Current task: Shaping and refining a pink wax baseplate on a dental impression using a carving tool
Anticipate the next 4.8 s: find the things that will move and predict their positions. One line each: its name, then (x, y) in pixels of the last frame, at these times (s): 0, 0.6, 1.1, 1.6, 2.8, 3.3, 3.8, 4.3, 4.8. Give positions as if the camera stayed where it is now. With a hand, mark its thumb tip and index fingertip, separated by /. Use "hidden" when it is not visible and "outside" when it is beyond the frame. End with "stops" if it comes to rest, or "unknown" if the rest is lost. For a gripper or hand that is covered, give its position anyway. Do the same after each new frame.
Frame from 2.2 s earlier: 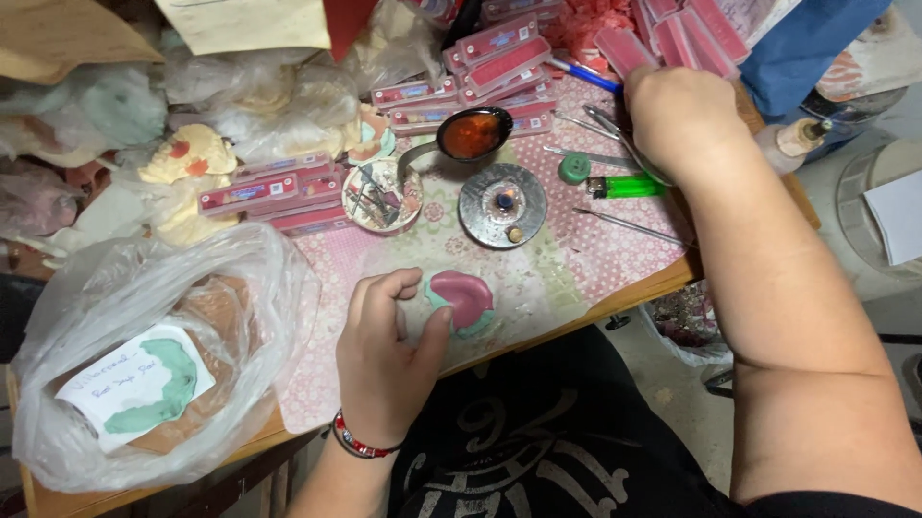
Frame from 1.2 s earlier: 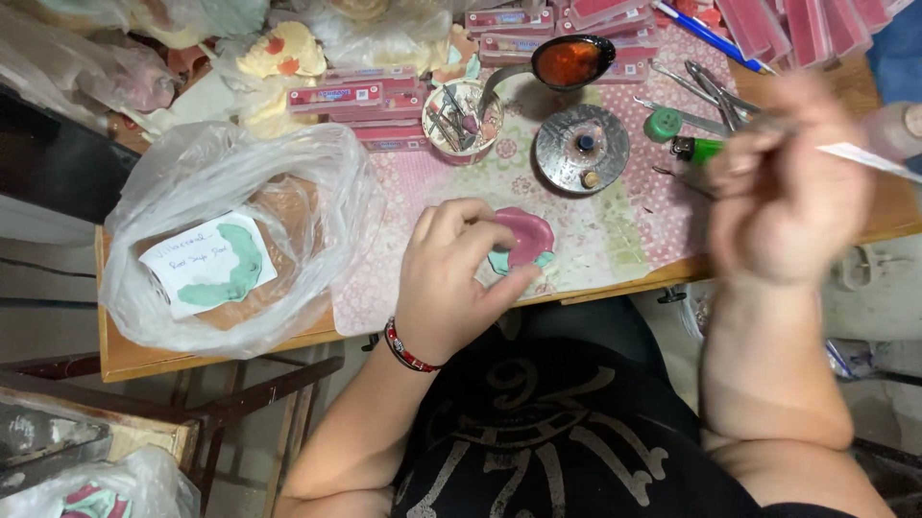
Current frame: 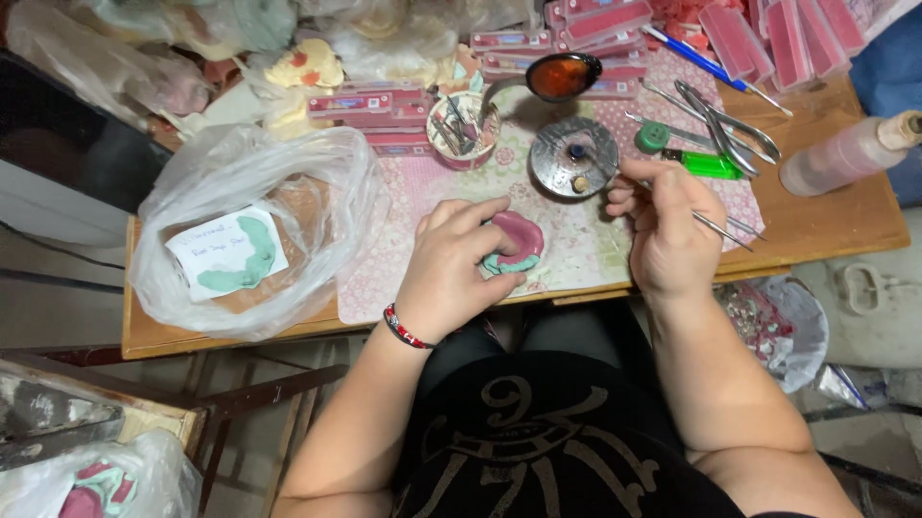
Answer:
green dental cast with pink baseplate: (513, 242) (511, 241) (484, 214) (475, 216) stops
thin double-ended metal wax carver: (689, 211) (674, 192) (681, 198) (619, 222) (582, 231) (582, 234) (599, 259) (842, 357) (866, 378)
flat steel wax knife: (681, 134) (681, 134) (681, 134) (681, 134) hidden hidden (808, 247) outside outside
left hand: (520, 278)/(511, 253) (513, 271)/(509, 249) (502, 239)/(498, 216) (583, 202)/(602, 212) (588, 200)/(581, 237) (591, 199)/(582, 237) (608, 222)/(611, 254) (858, 367)/(822, 365) (885, 382)/(834, 379)
right hand: (664, 175)/(628, 169) (670, 178)/(649, 165) (676, 189)/(664, 178) (618, 225)/(625, 226) (702, 143)/(698, 123) (681, 119)/(695, 108) (819, 262)/(809, 234) outside outside

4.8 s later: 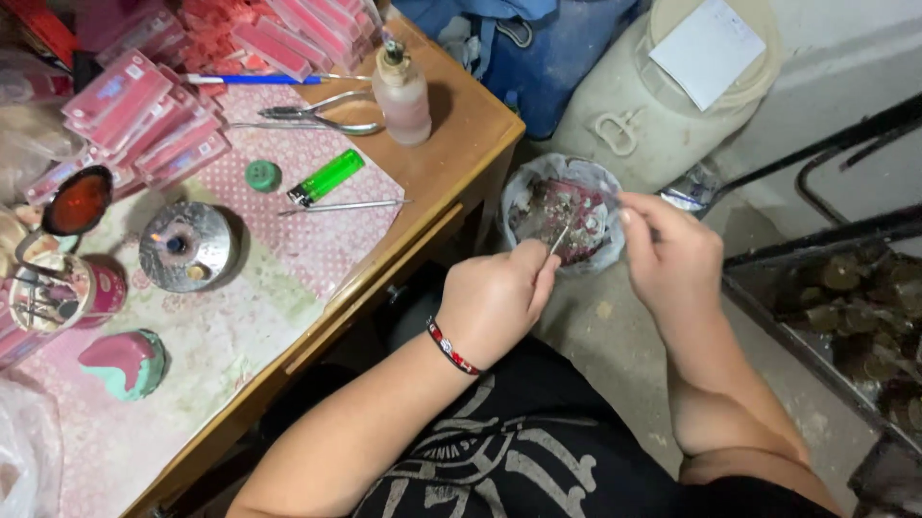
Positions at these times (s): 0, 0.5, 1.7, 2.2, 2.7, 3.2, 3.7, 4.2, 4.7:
thin double-ended metal wax carver: (545, 265) (532, 255) (515, 266) (494, 271) (284, 339) (242, 375) (247, 217) (266, 216) (265, 219)
flat steel wax knife: (622, 206) (626, 214) (597, 199) (590, 200) (324, 147) (288, 146) stops
left hand: (553, 262)/(531, 278) (534, 255)/(530, 249) (522, 266)/(514, 261) (495, 269)/(493, 264) (284, 336)/(298, 319) (208, 364)/(225, 346) (139, 410)/(108, 404) (168, 394)/(146, 378) (186, 398)/(146, 381)
right hand: (627, 209)/(620, 195) (624, 229)/(619, 218) (610, 208)/(606, 198) (600, 211)/(595, 201) (352, 155)/(332, 143) (275, 327)/(297, 319) (211, 215)/(232, 208) (243, 213)/(240, 213) (243, 220)/(237, 215)

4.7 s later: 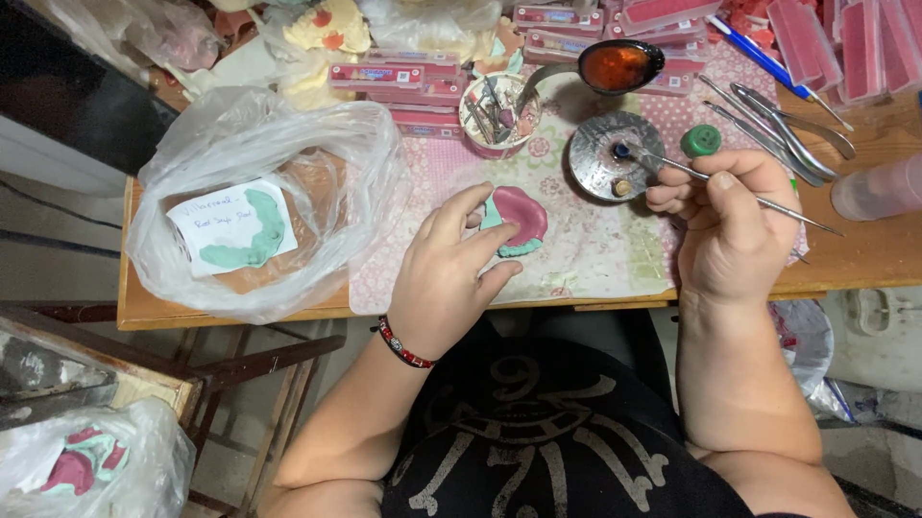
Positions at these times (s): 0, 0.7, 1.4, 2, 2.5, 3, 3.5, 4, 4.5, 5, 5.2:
thin double-ended metal wax carver: (735, 191) (736, 191) (736, 195) (739, 194) (738, 195) (636, 285) (619, 299) (627, 279) (632, 264) (625, 246) (626, 242)
right hand: (715, 177)/(704, 167) (718, 168)/(710, 170) (719, 177)/(710, 172) (722, 175)/(711, 170) (719, 176)/(710, 172) (607, 277)/(607, 267) (586, 283)/(576, 281) (596, 263)/(588, 265) (590, 249)/(580, 248) (585, 234)/(575, 231) (585, 230)/(574, 226)

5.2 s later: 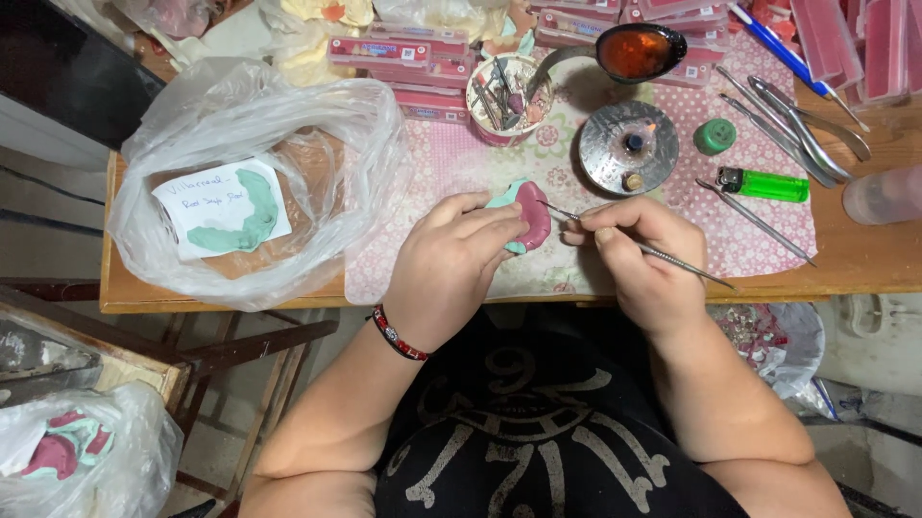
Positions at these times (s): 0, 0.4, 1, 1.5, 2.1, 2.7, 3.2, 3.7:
green dental cast with pink baseplate: (523, 216) (523, 216) (522, 216) (528, 212) (528, 211) (523, 203) (293, 159) (285, 142)
thin double-ended metal wax carver: (634, 243) (623, 239) (683, 279) hidden hidden hidden hidden hidden
green horseshoe-shaped dental cast: (249, 222) (249, 222) (249, 222) (249, 222) (249, 222) (249, 222) (246, 213) (242, 203)
left hand: (515, 245)/(526, 225) (516, 243)/(526, 227) (513, 249)/(527, 226) (514, 245)/(536, 224) (513, 246)/(534, 220) (506, 236)/(516, 219) (281, 196)/(278, 170) (244, 208)/(215, 172)
right hand: (592, 229)/(581, 225) (589, 226)/(577, 218) (677, 292)/(648, 234) (830, 119)/(821, 85) (815, 97)/(829, 85) unknown

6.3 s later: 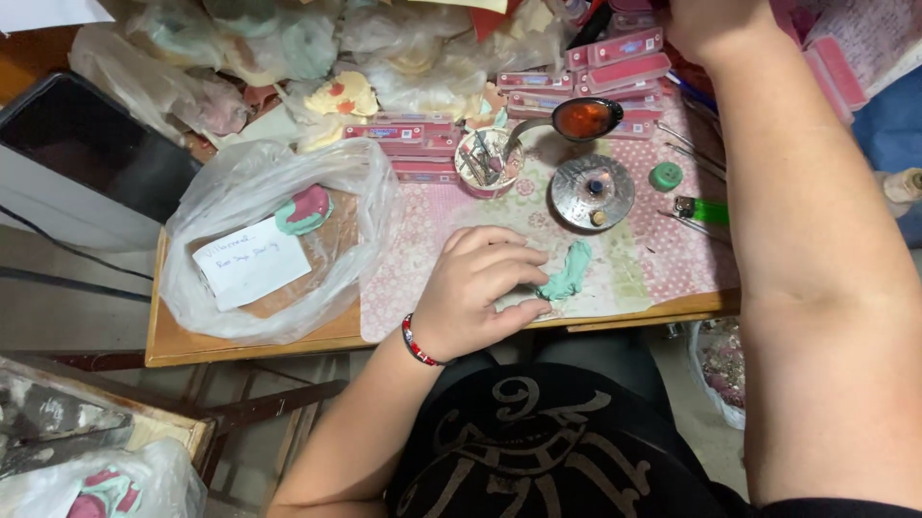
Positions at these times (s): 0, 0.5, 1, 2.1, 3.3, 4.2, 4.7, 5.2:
green horseshoe-shaped dental cast: (568, 275) (567, 272) (543, 276) stops
flat pink wax sheet: hidden hidden (729, 134) (684, 206) (612, 209) (627, 186) (595, 205) (628, 170)
left hand: (548, 302)/(542, 281) (549, 293)/(542, 277) (462, 267)/(453, 260) (149, 100)/outside (499, 279)/(497, 246) (488, 190)/(515, 89) (504, 192)/(510, 83) (516, 160)/(510, 134)

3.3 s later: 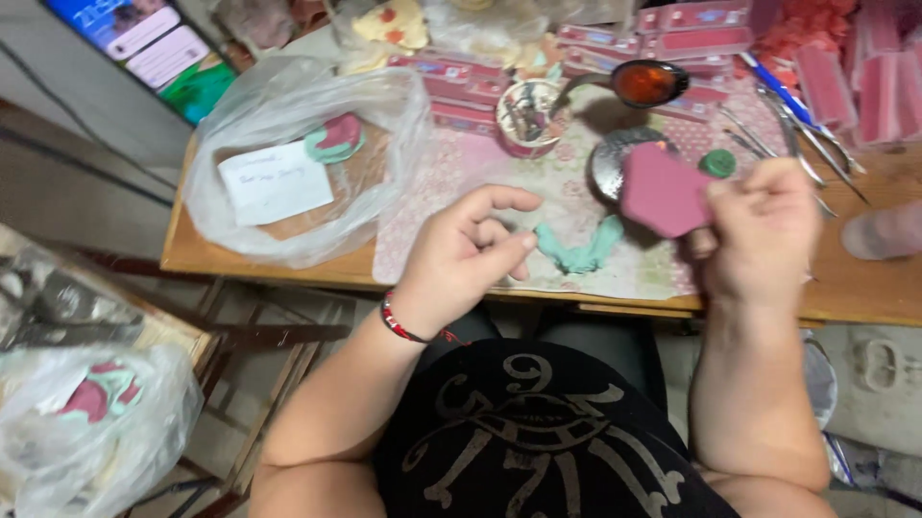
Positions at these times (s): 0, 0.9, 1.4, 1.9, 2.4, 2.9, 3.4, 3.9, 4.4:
flat pink wax sheet: (666, 190) (687, 168) (648, 184) (693, 151) (640, 190) (613, 172) (654, 171) (659, 166) (671, 155)
left hand: (535, 241)/(539, 206) (535, 151)/(589, 40) (552, 155)/(585, 32) (576, 118)/(577, 86) (609, 157)/(603, 179) (579, 150)/(579, 169) (615, 169)/(612, 171) (593, 142)/(567, 131) (598, 143)/(578, 131)
right hand: (705, 184)/(744, 192) (724, 167)/(761, 184) (694, 171)/(733, 185) (722, 155)/(757, 173) (673, 175)/(716, 182) (705, 170)/(735, 180) (722, 189)/(710, 166) (703, 181)/(735, 173) (702, 178)/(734, 176)

